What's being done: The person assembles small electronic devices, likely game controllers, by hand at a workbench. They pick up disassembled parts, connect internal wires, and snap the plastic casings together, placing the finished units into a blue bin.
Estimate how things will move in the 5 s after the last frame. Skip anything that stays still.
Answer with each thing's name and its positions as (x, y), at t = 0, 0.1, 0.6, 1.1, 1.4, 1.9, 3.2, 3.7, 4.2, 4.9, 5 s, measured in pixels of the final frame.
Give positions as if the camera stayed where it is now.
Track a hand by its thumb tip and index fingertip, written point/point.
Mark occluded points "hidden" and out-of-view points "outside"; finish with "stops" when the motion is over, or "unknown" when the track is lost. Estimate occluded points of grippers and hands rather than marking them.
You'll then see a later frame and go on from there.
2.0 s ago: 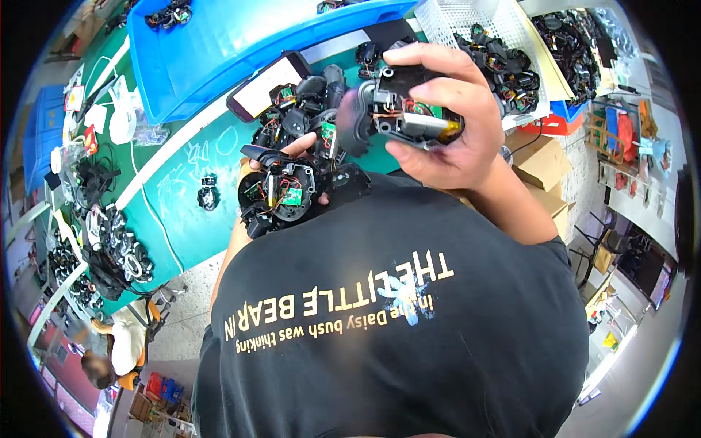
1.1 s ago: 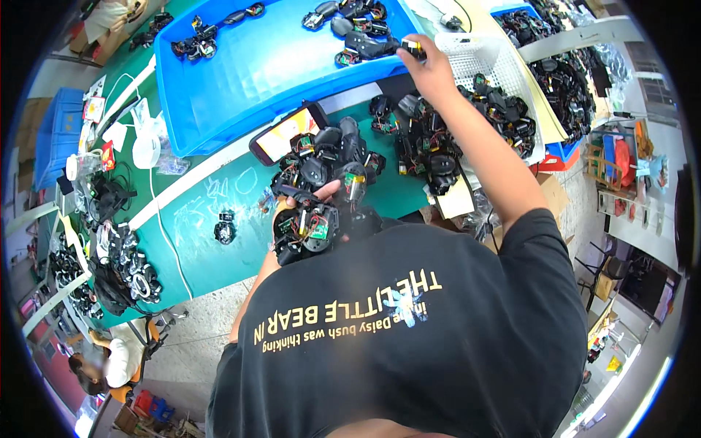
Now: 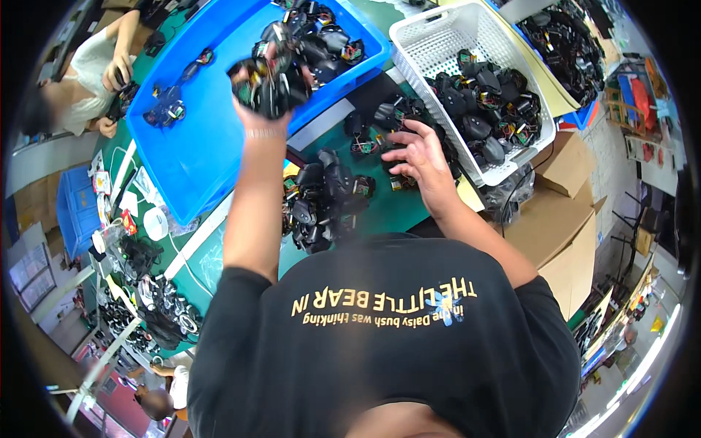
bunch of black wired device casings: (269, 83) (280, 52) hidden hidden hidden hidden hidden hidden hidden hidden hidden
black device casing with green circuit board: hidden hidden hidden (339, 185) (356, 173) (328, 224) hidden hidden hidden hidden hidden
black device casing with wires: hidden hidden hidden hidden (327, 165) (327, 165) (342, 152) (318, 208) (388, 129) hidden hidden
black device casing with rounded cover: hidden hidden hidden hidden (349, 209) (349, 209) (349, 209) (349, 209) (349, 209) (316, 207) (300, 208)
left hand: (243, 73)/(277, 47) (257, 38)/(277, 26) (332, 22)/(309, 4) (235, 176)/(234, 165) (297, 247)/(297, 235) (277, 234)/(303, 215) (285, 246)/(302, 239) (303, 243)/(290, 220) (301, 239)/(307, 233) (298, 241)/(305, 219) (295, 252)/(300, 217)
right hand: (408, 146)/(404, 126) (425, 160)/(422, 143) (403, 191)/(401, 176) (344, 193)/(336, 165) (355, 170)/(357, 159) (338, 189)/(311, 206) (332, 158)/(333, 151) (304, 228)/(305, 222) (394, 152)/(393, 144) (323, 199)/(317, 201) (310, 213)/(306, 210)

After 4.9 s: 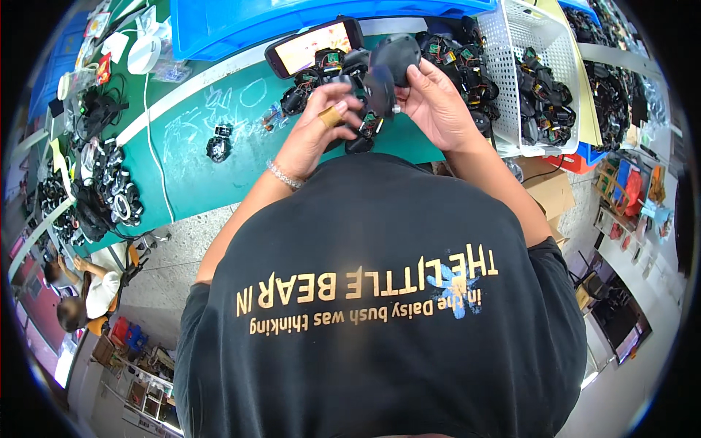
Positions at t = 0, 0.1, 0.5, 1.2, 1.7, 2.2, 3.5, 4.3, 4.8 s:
black device casing with rounded cover: (390, 72) (383, 60) (359, 71) (270, 132) (310, 128) (316, 120) hidden hidden hidden
black device casing with battery: (364, 136) (364, 136) (364, 136) (365, 126) (388, 121) (341, 157) hidden hidden hidden
bunch of black wired device casings: hidden hidden hidden hidden hidden hidden (302, 134) (320, 186) (339, 171)
black device casing with glossy cover: hidden hidden hidden hidden hidden hidden (363, 80) (359, 115) (349, 107)
left hand: (340, 102)/(348, 90) (351, 101)/(359, 78) (357, 92)/(342, 62) (253, 131)/(267, 123) (304, 130)/(305, 107) (335, 107)/(355, 116) (269, 103)/(311, 117) (349, 139)/(360, 117) (329, 127)/(361, 132)
right hand: (407, 67)/(394, 68) (399, 66)/(388, 65) (377, 93)/(374, 79) (374, 128)/(381, 102) (384, 132)/(388, 123) (357, 161)/(340, 136) (406, 98)/(417, 91) (393, 93)/(362, 114) (394, 77)/(372, 85)

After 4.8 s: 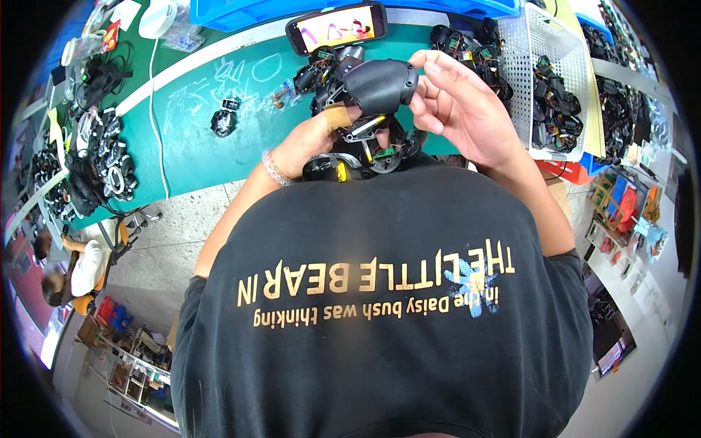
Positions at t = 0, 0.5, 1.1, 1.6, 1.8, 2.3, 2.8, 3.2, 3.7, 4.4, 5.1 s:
bunch of black wired device casings: (359, 151) (337, 132) (272, 134) (299, 135) (311, 123) (295, 126) (277, 138) (283, 131) (317, 143) (315, 154) (312, 154)
black device casing with glossy cover: hidden hidden (382, 85) (401, 80) (406, 79) (451, 77) hidden hidden hidden hidden hidden
black device casing with rounded cover: hidden hidden hidden hidden hidden (366, 105) (368, 104) (391, 78) (318, 160) hidden hidden
black device casing with circuit board and battery: hidden hidden hidden hidden hidden hidden hidden hidden hidden (351, 76) (366, 91)
left hand: (355, 105)/(385, 113) (331, 123)/(356, 128) (248, 127)/(278, 123) (273, 119)/(306, 121) (295, 109)/(325, 109) (269, 117)/(296, 106) (251, 134)/(281, 131) (256, 125)/(289, 121) (320, 105)/(341, 108) (288, 148)/(317, 142) (289, 145)/(319, 136)
right hand: (432, 61)/(406, 67) (383, 95)/(393, 55) (386, 93)/(389, 77) (435, 50)/(393, 63) (432, 39)/(384, 59) (455, 65)/(447, 62) (384, 99)/(388, 85) (402, 85)/(405, 65) (341, 158)/(313, 143) (377, 75)/(357, 57) (393, 85)/(386, 73)

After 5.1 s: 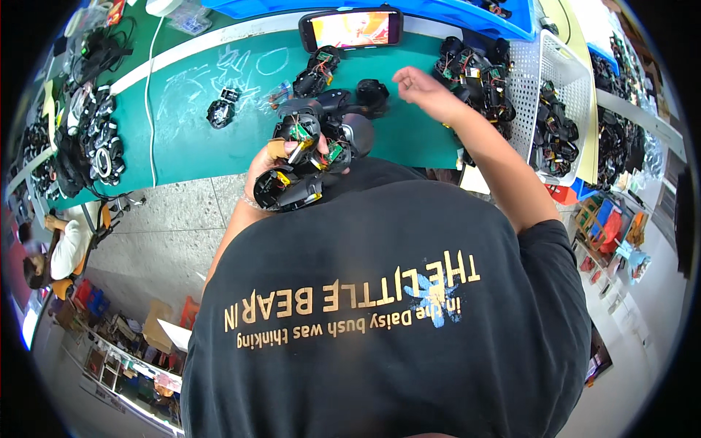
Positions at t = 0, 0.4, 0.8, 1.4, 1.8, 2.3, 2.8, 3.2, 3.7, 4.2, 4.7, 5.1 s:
bunch of black wired device casings: (310, 157) (304, 160) (302, 159) (313, 143) (322, 120) (322, 100) (331, 25) outside outside stops
black device casing with circuit board and battery: (370, 96) (367, 102) (382, 82) (441, 112) (506, 90) (492, 11) (500, 9) (500, 9) (500, 9) (500, 9) (500, 9) hidden
left hand: (292, 146)/(323, 140) (286, 147)/(319, 146) (284, 144)/(315, 149) (303, 122)/(330, 132) (311, 100)/(341, 107) (316, 75)/(344, 83) outside outside outside outside outside outside
right hand: (399, 93)/(392, 81) (371, 123)/(378, 95) (402, 103)/(401, 92) (433, 101)/(472, 102) (483, 69)/(540, 75) (509, 16)/(504, 10) (461, 46)/outside (508, 141)/(511, 132) (545, 146)/(546, 144) (535, 130)/(535, 127) (560, 139)/(573, 138) (549, 110)/(562, 105)

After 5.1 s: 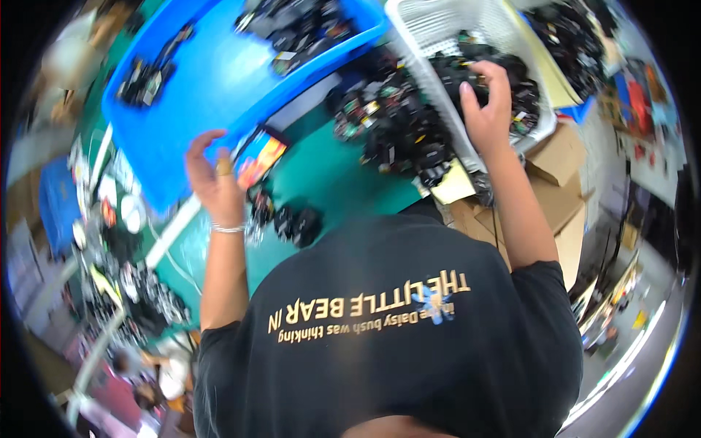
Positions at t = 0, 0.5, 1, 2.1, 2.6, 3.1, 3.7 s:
black device casing with green circuit board: (291, 222) (291, 223) (290, 218) (269, 265) (275, 255) (293, 261) (298, 278)
black device casing with rounded cover: (308, 229) (308, 229) (308, 229) (311, 229) (296, 246) (297, 274) (286, 284)
left hand: (222, 148)/(214, 134) (295, 262)/(294, 253) (274, 248)/(277, 238) (237, 276)/(258, 249) (245, 260)/(264, 237) (264, 248)/(289, 231) (260, 255)/(290, 235)
right hand: (460, 86)/(469, 68) (302, 228)/(285, 208) (287, 209)/(287, 209) (329, 222)/(308, 210) (297, 216)/(293, 226) (292, 260)/(288, 259) (293, 284)/(276, 279)

